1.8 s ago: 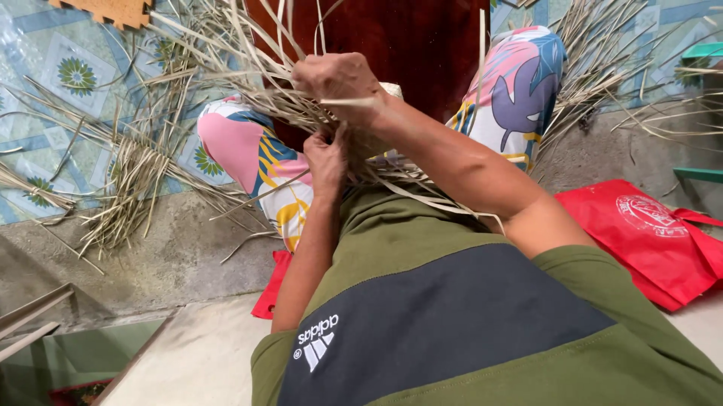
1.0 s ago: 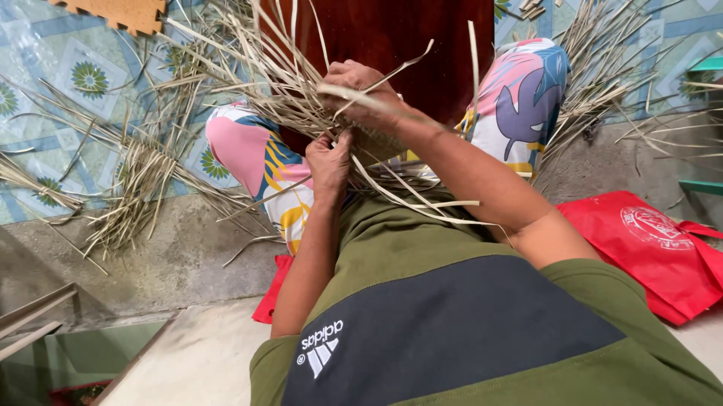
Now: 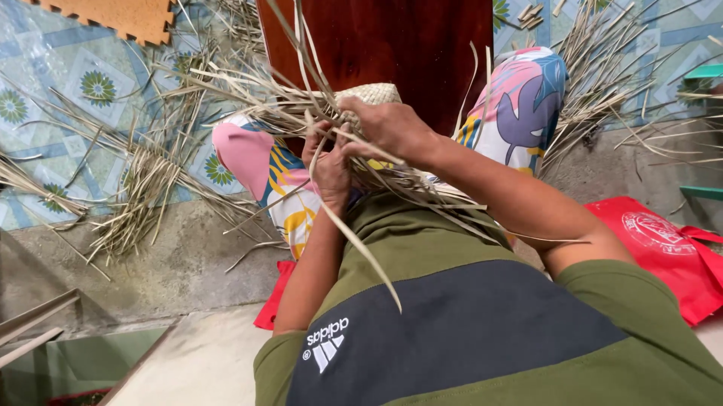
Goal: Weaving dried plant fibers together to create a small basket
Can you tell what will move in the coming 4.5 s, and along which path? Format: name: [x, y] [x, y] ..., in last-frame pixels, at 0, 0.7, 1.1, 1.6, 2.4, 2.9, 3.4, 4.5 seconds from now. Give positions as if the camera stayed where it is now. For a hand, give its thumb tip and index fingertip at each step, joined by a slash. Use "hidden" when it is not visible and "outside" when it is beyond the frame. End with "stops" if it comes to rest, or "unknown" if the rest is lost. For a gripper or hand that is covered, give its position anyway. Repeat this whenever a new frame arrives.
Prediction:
partly woven straw basket with loose fiber ends: [359, 115] [363, 120] [367, 123] [356, 128] [376, 129] [362, 131] [353, 128] [349, 137]
left hand: [349, 124]/[336, 122] [347, 127]/[341, 125] [343, 127]/[323, 119] [314, 151]/[319, 144] [345, 144]/[347, 145] [335, 155]/[340, 157] [327, 152]/[329, 151] [334, 151]/[336, 147]
right hand: [346, 145]/[341, 112] [344, 129]/[331, 120] [330, 135]/[318, 138] [371, 124]/[357, 104] [385, 136]/[401, 81] [369, 157]/[372, 98] [364, 157]/[356, 118] [317, 138]/[311, 133]

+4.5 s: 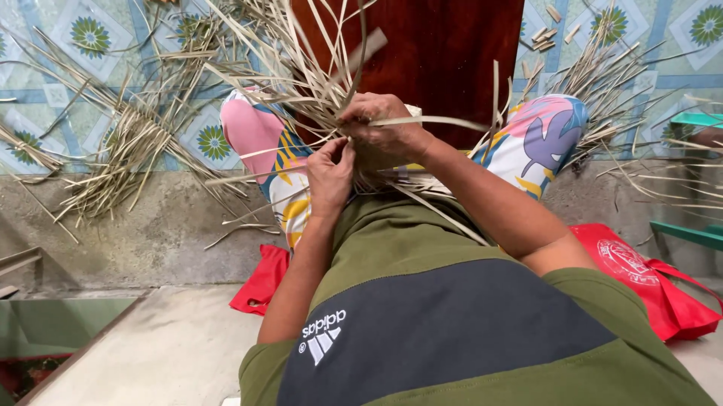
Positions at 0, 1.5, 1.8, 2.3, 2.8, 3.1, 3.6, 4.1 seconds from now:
partly woven straw basket with loose fiber ends: [373, 133] [377, 129] [384, 123] [392, 133] [391, 129] [390, 127] [390, 133] [397, 130]
left hand: [355, 144]/[356, 140] [364, 143]/[362, 135] [347, 134]/[354, 145] [378, 138]/[382, 145] [363, 134]/[357, 130] [375, 130]/[374, 139] [373, 137]/[371, 152] [369, 136]/[370, 131]
right hand: [342, 129]/[337, 123] [341, 122]/[331, 119] [368, 153]/[355, 147] [350, 113]/[338, 108] [371, 133]/[365, 127] [383, 157]/[371, 147] [332, 92]/[347, 98] [369, 115]/[368, 115]

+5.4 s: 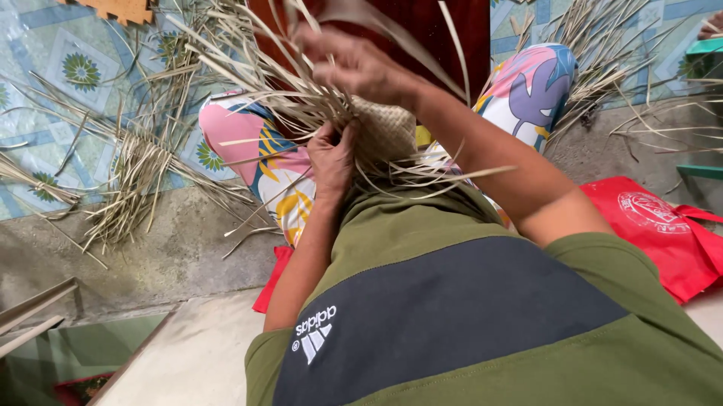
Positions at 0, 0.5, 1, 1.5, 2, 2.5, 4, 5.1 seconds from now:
partly woven straw basket with loose fiber ends: [375, 127] [370, 125] [370, 124] [360, 111] [361, 112] [356, 121] [365, 120] [371, 127]
left hand: [353, 123]/[353, 132] [345, 122]/[347, 108] [339, 119]/[338, 136] [346, 135]/[346, 131] [333, 129]/[336, 136] [331, 132]/[334, 134] [332, 126]/[330, 129] [337, 128]/[343, 140]
right hand: [316, 72]/[296, 34] [336, 116]/[337, 112] [309, 154]/[311, 154] [367, 113]/[358, 97] [362, 129]/[351, 107] [330, 127]/[332, 124] [327, 119]/[325, 115] [356, 141]/[350, 140]

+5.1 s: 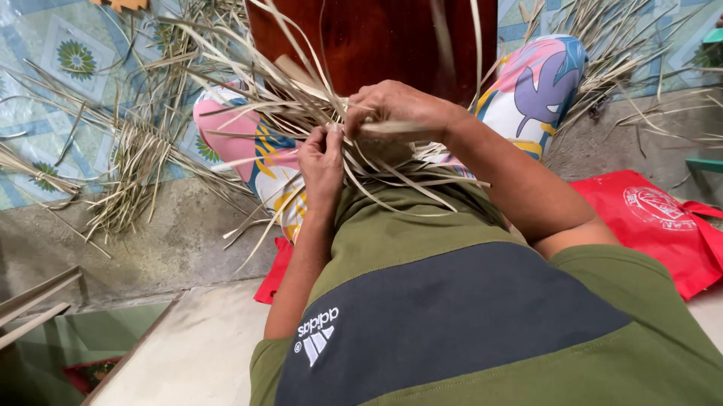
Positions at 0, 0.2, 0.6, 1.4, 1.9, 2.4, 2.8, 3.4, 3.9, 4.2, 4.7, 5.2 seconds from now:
partly woven straw basket with loose fiber ends: [371, 126] [377, 123] [367, 118] [359, 109] [377, 83] [367, 84] [361, 83] [358, 81] [365, 86] [373, 93] [361, 78] [365, 78]
left hand: [335, 127]/[341, 139] [345, 124]/[353, 128] [338, 125]/[340, 116] [329, 123]/[345, 130] [362, 126]/[354, 119] [351, 110]/[330, 135] [347, 104]/[332, 118] [339, 101]/[326, 88] [352, 104]/[325, 75] [349, 104]/[314, 76] [308, 139]/[296, 121] [332, 104]/[326, 106]
right hand: [355, 142]/[348, 141] [341, 116]/[338, 116] [319, 96]/[323, 95] [345, 139]/[347, 139] [378, 141]/[385, 153] [363, 88]/[350, 65] [358, 78]/[348, 60] [340, 98]/[343, 93] [340, 105]/[351, 104] [296, 179]/[297, 173] [373, 87]/[359, 77] [373, 100]/[360, 89]

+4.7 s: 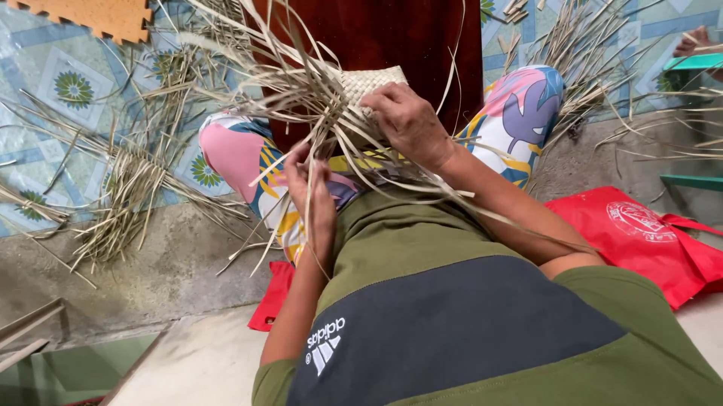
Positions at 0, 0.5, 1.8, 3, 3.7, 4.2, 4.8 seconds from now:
partly woven straw basket with loose fiber ends: [364, 101] [367, 101] [365, 119] [380, 123] stops
left hand: [315, 158]/[303, 141] [336, 126]/[330, 128] [341, 154]/[345, 161] [355, 150]/[356, 151] [350, 147]/[349, 146] [359, 147]/[362, 151] [358, 143]/[355, 139]
right hand: [375, 110]/[362, 100] [375, 121]/[363, 111] [371, 138]/[351, 141] [343, 146]/[343, 146] [338, 134]/[342, 131] [365, 151]/[358, 154] [352, 141]/[360, 133]

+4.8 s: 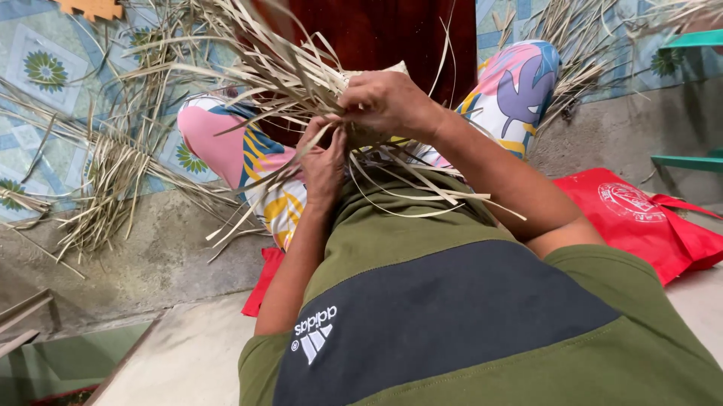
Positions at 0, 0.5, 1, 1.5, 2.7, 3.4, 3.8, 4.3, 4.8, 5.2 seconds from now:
left hand: [346, 124]/[343, 119] [351, 119]/[357, 119] [345, 116]/[343, 122] [345, 122]/[353, 140] [338, 115]/[326, 109] [332, 144]/[333, 146] [336, 122]/[335, 136] [339, 130]/[339, 132] [335, 128]/[334, 117] [340, 128]/[346, 127]
right hand: [340, 121]/[348, 113] [354, 102]/[347, 106] [326, 82]/[339, 83] [374, 147]/[365, 144] [329, 116]/[325, 113] [374, 101]/[356, 90] [391, 139]/[359, 93] [329, 134]/[334, 122] [319, 120]/[325, 115] [338, 138]/[335, 130]

